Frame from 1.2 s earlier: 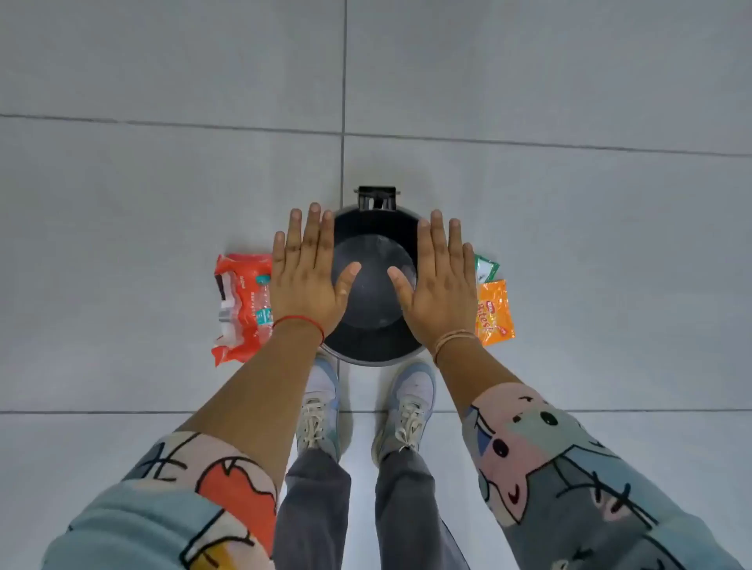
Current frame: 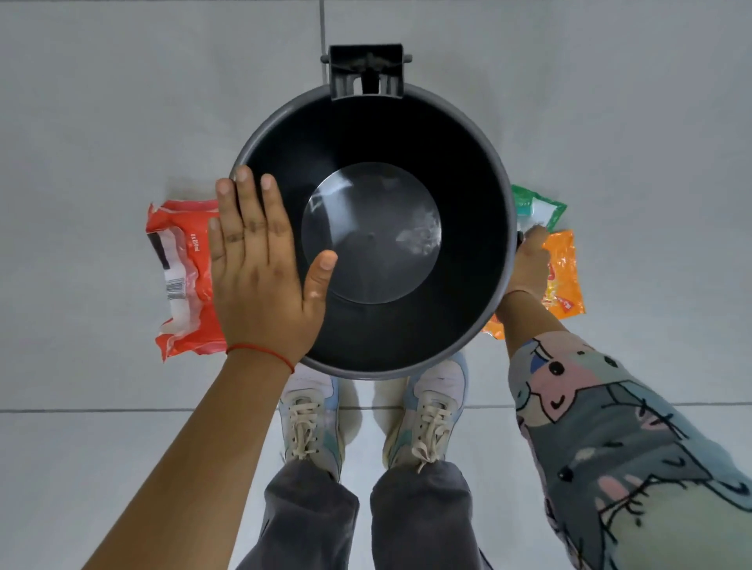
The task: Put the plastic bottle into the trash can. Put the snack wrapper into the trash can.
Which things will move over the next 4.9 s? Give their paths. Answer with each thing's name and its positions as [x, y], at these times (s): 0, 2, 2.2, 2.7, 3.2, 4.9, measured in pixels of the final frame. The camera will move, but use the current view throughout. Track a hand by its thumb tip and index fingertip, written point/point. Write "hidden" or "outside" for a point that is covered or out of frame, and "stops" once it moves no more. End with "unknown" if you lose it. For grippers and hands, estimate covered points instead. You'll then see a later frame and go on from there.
orange snack wrapper: [559, 280] [534, 274] [639, 216] [383, 233] [396, 235] [396, 235]
left hand: [327, 233]/[260, 178] [279, 233]/[247, 188] [294, 226]/[242, 166] [293, 216]/[244, 161] [329, 227]/[256, 165] [222, 263]/[170, 238]
right hand: [515, 250]/[535, 236] [523, 284]/[523, 275] [600, 248]/[625, 207] [388, 250]/[396, 218] [549, 199]/[580, 192] [368, 270]/[420, 220]

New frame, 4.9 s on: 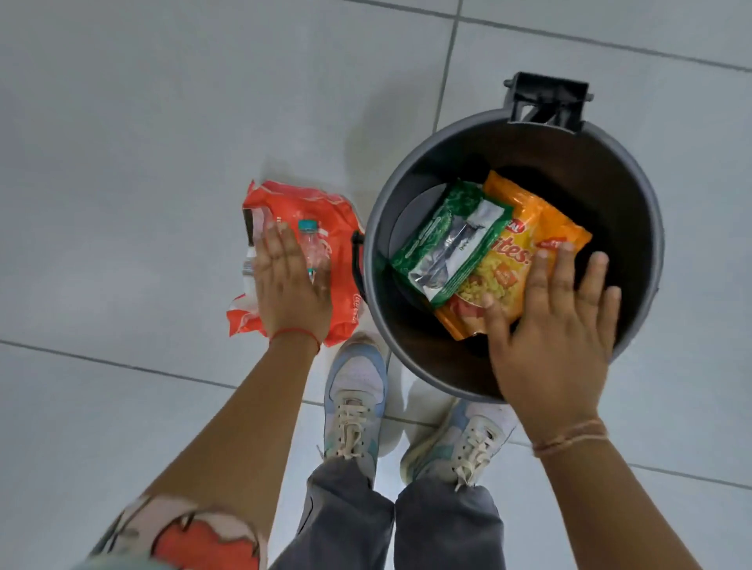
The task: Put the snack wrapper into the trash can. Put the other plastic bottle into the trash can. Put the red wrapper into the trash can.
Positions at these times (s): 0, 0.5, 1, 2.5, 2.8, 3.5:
clear plastic bottle with teal cap: [314, 253] [306, 253] [290, 228] [417, 240] [417, 240] hidden
red wrapper: [296, 263] [296, 263] [296, 263] [296, 263] [300, 260] [499, 250]
left hand: [321, 252]/[277, 218] [326, 283]/[319, 238] [338, 242]/[288, 211] unknown
right hand: [488, 291]/[546, 251] [582, 252]/[665, 211] [585, 247]/[665, 205] unknown

